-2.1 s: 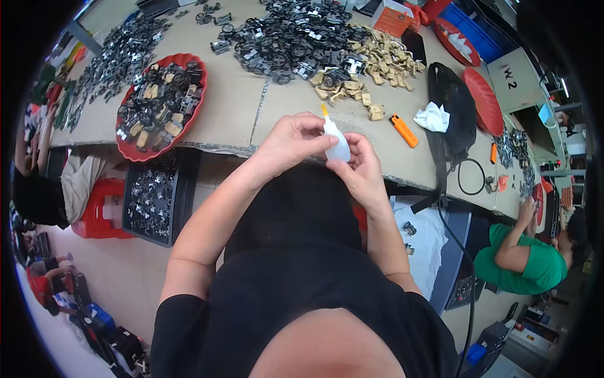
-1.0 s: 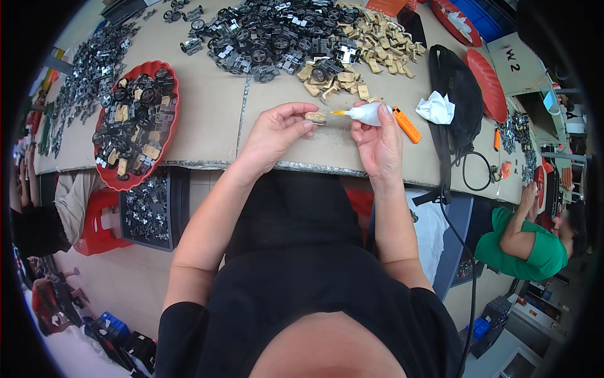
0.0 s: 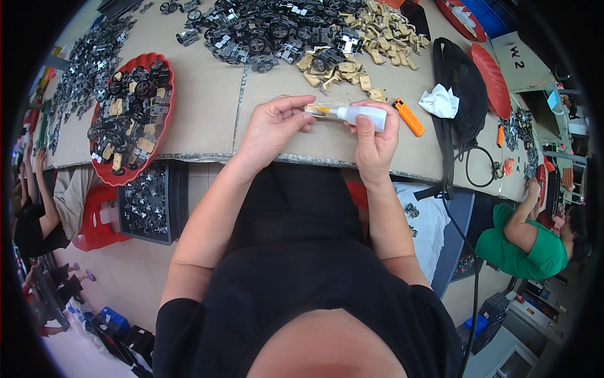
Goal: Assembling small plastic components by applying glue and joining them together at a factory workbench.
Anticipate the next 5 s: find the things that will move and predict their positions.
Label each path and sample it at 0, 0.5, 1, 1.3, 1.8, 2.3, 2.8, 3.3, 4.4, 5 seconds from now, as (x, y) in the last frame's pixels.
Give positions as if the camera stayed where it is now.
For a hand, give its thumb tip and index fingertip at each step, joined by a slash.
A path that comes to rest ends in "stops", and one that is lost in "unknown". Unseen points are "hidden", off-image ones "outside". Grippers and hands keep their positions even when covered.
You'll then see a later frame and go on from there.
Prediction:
white glue bottle with yellow nozzle: (363, 117) (362, 118) (361, 119) (362, 119) (362, 119) (362, 119) (411, 115) (413, 114) (404, 122) (404, 122)
tan plastic seat piece: (315, 110) (315, 110) (315, 111) (315, 111) (313, 110) (312, 108) (315, 106) (318, 104) (342, 128) (353, 117)
right hand: (360, 116)/(367, 105) (357, 117)/(364, 107) (353, 120)/(364, 108) (353, 118)/(365, 108) (352, 119)/(366, 109) (353, 119)/(364, 109) (403, 116)/(417, 108) (408, 117)/(419, 110) (365, 133)/(330, 122) (369, 122)/(343, 113)

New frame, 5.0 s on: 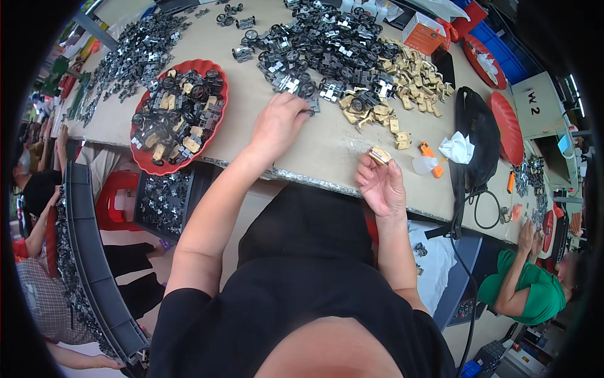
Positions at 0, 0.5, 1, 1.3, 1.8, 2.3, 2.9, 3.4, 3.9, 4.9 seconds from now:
tan plastic seat piece: (380, 155) (367, 141) (355, 137) (354, 139) (347, 151) (347, 154) (343, 153) (342, 156) (338, 161) (338, 162)
gray wheeled toy chassis: (310, 105) (304, 122) (332, 146) (335, 148) (342, 150) (342, 152) (340, 152) (338, 157) (335, 165) (335, 166)
left hand: (307, 119)/(304, 103) (305, 130)/(301, 114) (326, 146)/(330, 128) (330, 152)/(335, 133) (338, 158)/(342, 137) (338, 163)/(344, 140) (337, 164)/(340, 142) (337, 165)/(337, 144) (324, 166)/(334, 151) (322, 166)/(329, 155)
right hand: (394, 161)/(372, 151) (380, 143)/(362, 139) (368, 137)/(353, 135) (363, 142)/(353, 133) (355, 161)/(352, 138) (356, 158)/(352, 140) (348, 165)/(346, 148) (336, 175)/(340, 152) (336, 176)/(338, 158) (340, 173)/(344, 152)

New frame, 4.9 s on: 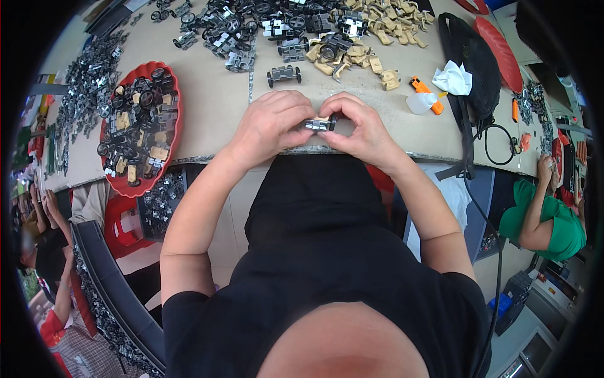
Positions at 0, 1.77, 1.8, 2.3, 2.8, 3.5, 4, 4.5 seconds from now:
tan plastic seat piece: (321, 120) (333, 95) (337, 97) (337, 101) (331, 105) (328, 107) (328, 103) (325, 97)
gray wheeled toy chassis: (319, 126) (328, 100) (330, 99) (330, 103) (329, 99) (326, 99) (328, 97) (326, 104)
left hand: (305, 129)/(309, 115) (335, 110)/(329, 93) (336, 110)/(330, 93) (334, 112)/(330, 94) (328, 111)/(327, 90) (323, 112)/(322, 89) (324, 114)/(322, 88) (312, 91)/(323, 100)
right hand: (327, 131)/(325, 107) (344, 103)/(344, 84) (345, 103)/(345, 84) (342, 102)/(344, 84) (335, 110)/(339, 88) (331, 108)/(334, 88) (333, 109)/(334, 85) (326, 116)/(328, 87)

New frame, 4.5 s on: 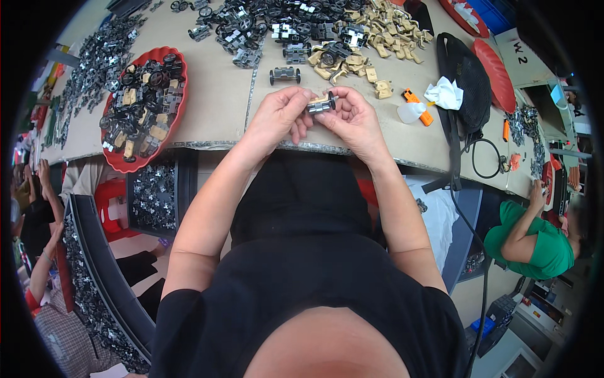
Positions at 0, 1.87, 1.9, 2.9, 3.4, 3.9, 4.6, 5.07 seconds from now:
white glue bottle with yellow nozzle: (410, 112) (410, 112) (410, 112) (407, 113) (379, 88) (368, 107) stops
tan plastic seat piece: hidden hidden hidden (338, 94) (321, 95) (321, 97) hidden hidden
left hand: (309, 91)/(318, 102) (169, 87)/(166, 74) (191, 80)/(191, 66) (333, 91)/(331, 86) (310, 96)/(315, 86) (311, 98)/(316, 87) unknown
right hand: (320, 117)/(324, 91) (338, 117)/(343, 99) (344, 116)/(350, 101) (407, 115)/(407, 101) (387, 89)/(384, 79) (359, 109)/(370, 97) unknown

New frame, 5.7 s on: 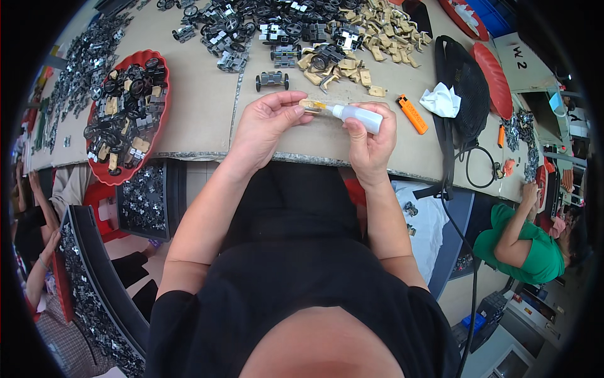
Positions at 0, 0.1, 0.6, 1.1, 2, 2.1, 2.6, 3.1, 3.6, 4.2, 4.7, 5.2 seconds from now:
white glue bottle with yellow nozzle: (359, 117) (359, 117) (358, 119) (393, 107) (399, 120) stops
tan plastic seat piece: (311, 105) (311, 105) (309, 103) (308, 103) (337, 119) (342, 122) (337, 126) (338, 125) (312, 106) (305, 110) (304, 118) (310, 117)
gray wheeled toy chassis: (272, 80) (272, 80) (272, 80) (272, 80) (272, 80) (272, 80) (272, 80) (276, 103) (282, 106) (284, 111) (297, 116) (303, 118)
left hand: (300, 107)/(305, 96) (300, 107)/(305, 96) (298, 107)/(303, 95) (297, 106)/(303, 94) (323, 119)/(332, 108) (329, 121)/(338, 110) (318, 126)/(330, 111) (262, 112)/(271, 97) (277, 128)/(274, 111) (280, 121)/(281, 100) (296, 129)/(294, 105) (305, 129)/(300, 109)
right hand: (345, 119)/(362, 107) (344, 119)/(363, 108) (344, 120)/(363, 109) (384, 108)/(395, 97) (396, 129)/(392, 115) (364, 130)/(345, 115) (355, 128)/(328, 115) (350, 129)/(335, 112) (326, 106)/(309, 98) (312, 119)/(309, 98) (317, 124)/(311, 101) (321, 123)/(313, 102)

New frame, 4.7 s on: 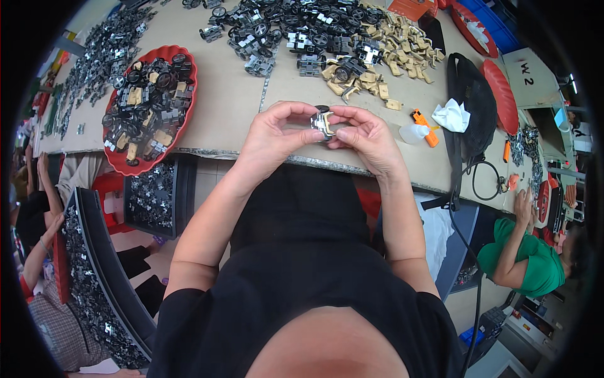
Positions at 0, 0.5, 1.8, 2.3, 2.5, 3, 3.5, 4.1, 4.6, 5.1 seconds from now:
tan plastic seat piece: (326, 125) (331, 124) (323, 129) (327, 133) (326, 136) (322, 140) (324, 131) (329, 120) stops
gray wheeled toy chassis: (320, 123) (325, 125) (320, 129) (325, 137) (325, 142) (319, 145) (321, 139) (329, 113) stops
left hand: (318, 134)/(318, 112) (327, 135)/(323, 116) (321, 143)/(315, 127) (322, 145)/(313, 133) (310, 143)/(314, 126) (309, 149)/(313, 135) (304, 144)/(311, 131) (322, 130)/(323, 104) stops
right hand: (338, 132)/(333, 109) (341, 131)/(334, 111) (332, 142)/(324, 126) (329, 151)/(323, 129) (326, 154)/(323, 133) (324, 155)/(325, 139) (322, 150)/(324, 124) (332, 124)/(331, 110) stops

